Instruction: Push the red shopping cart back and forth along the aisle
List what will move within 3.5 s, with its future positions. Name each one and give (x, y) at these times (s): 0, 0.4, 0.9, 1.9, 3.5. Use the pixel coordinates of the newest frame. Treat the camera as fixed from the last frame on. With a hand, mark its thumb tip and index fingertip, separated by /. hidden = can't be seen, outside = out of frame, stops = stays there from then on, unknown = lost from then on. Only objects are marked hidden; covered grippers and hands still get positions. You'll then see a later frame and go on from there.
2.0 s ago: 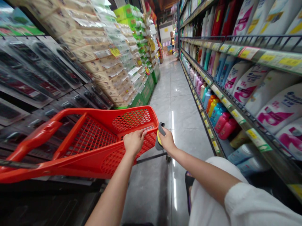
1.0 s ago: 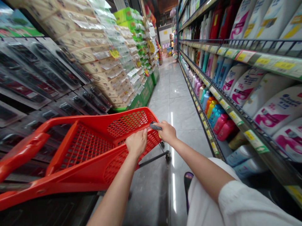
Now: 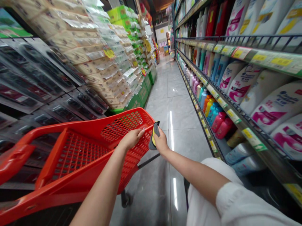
red shopping cart: (98, 157) (98, 159) (97, 161) (91, 168) (94, 173)
gray and yellow cleaning cloth: (154, 136) (161, 138) (159, 141) hidden (153, 122)
left hand: (146, 130)/(144, 137) (147, 134)/(145, 141) (146, 134)/(145, 140) (145, 132)/(143, 139) (126, 150)/(122, 160)
right hand: (155, 134)/(156, 125) (160, 136)/(156, 134) (159, 137)/(155, 133) unknown

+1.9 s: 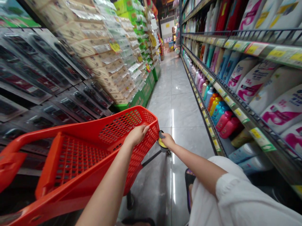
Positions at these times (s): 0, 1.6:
left hand: (150, 127)/(148, 134) (132, 143)/(128, 152)

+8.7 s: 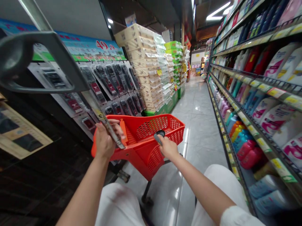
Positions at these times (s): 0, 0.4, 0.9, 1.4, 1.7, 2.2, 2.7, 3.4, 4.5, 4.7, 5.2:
red shopping cart: (146, 141) (142, 141) (146, 136) (147, 134) (146, 136) (151, 133) (154, 133) (158, 130) stops
gray and yellow cleaning cloth: (159, 137) (145, 147) (174, 138) (161, 138) (149, 144) (170, 135) (158, 147) (170, 141) (172, 139) (170, 139) (169, 145)
left hand: (99, 124)/(117, 124) (110, 117)/(122, 129) (111, 114)/(124, 127) (115, 113)/(128, 125) (116, 113)/(128, 124) (120, 112)/(133, 123) (123, 111)/(137, 121) (126, 110)/(139, 120) (128, 109)/(142, 119) (129, 108)/(142, 119) (126, 110)/(140, 121)
right hand: (162, 145)/(160, 135) (145, 150)/(145, 138) (172, 138)/(171, 131) (160, 142)/(160, 134) (148, 150)/(146, 141) (171, 141)/(170, 134) (158, 155)/(154, 147) (166, 150)/(168, 138) (170, 138)/(172, 133) (166, 146)/(170, 136) unknown

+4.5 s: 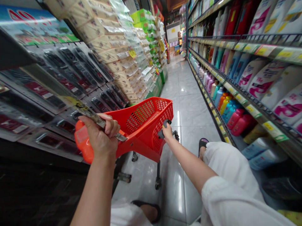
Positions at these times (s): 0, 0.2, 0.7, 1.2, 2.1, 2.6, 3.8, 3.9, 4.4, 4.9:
red shopping cart: (139, 127) (139, 128) (138, 130) (140, 130) (126, 135) (121, 140) (131, 131) (129, 130) (123, 135) (119, 142)
gray and yellow cleaning cloth: (164, 129) (162, 131) (162, 137) (162, 143) (150, 151) (144, 125) (141, 131) (147, 138) (128, 126) (111, 107)
left hand: (79, 112)/(110, 122) (79, 111)/(110, 122) (74, 116)/(106, 127) (74, 116)/(107, 126) (77, 113)/(107, 122) (75, 116)/(105, 124) (98, 103)/(121, 111) (98, 103)/(121, 111) (97, 113)/(118, 114) (97, 115)/(115, 117)
right hand: (162, 129)/(163, 123) (160, 139)/(162, 127) unknown

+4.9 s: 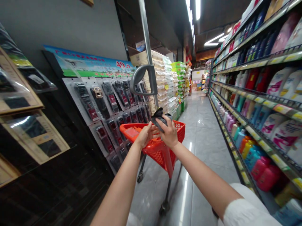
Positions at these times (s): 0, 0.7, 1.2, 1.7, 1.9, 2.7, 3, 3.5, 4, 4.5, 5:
gray and yellow cleaning cloth: (160, 119) (153, 79) (138, 71) (158, 91) (165, 75) (163, 105) (164, 118) (171, 136) (171, 136) (169, 137) (172, 140)
left hand: (152, 121)/(160, 126) (153, 122)/(161, 125) (151, 122)/(161, 125) (151, 121)/(162, 124) (151, 121)/(163, 124) (147, 120)/(163, 124) (145, 120)/(159, 120) (152, 119)/(165, 124) (162, 127)/(164, 123) (163, 126)/(165, 125) (168, 126)/(168, 122)
right hand: (159, 125)/(154, 117) (157, 77)/(151, 70) (141, 80)/(130, 70) (158, 102)/(151, 103) (164, 86)/(156, 73) (163, 118)/(155, 110) (163, 129)/(157, 121) (175, 142)/(170, 129) (176, 143)/(168, 134) (173, 145)/(165, 135) (172, 151)/(172, 136)

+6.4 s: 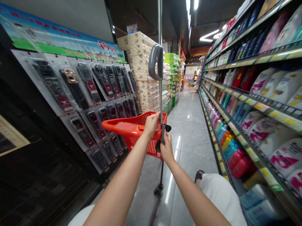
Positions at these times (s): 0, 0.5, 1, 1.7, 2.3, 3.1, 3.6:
red shopping cart: (142, 133) (142, 133) (142, 133) (152, 132) (153, 131) (154, 131) (156, 130)
gray and yellow cleaning cloth: (163, 136) (165, 135) (163, 138) (180, 124) (183, 119) (168, 129) (187, 120)
left hand: (161, 112)/(164, 115) (160, 111)/(164, 115) (119, 122)/(118, 128) (136, 125)/(133, 133) (139, 125)/(136, 136) stops
right hand: (161, 143)/(163, 128) (165, 142)/(165, 126) (163, 144)/(163, 127) (177, 133)/(173, 119) (180, 127)/(178, 114) (166, 140)/(162, 124) (182, 129)/(184, 115)

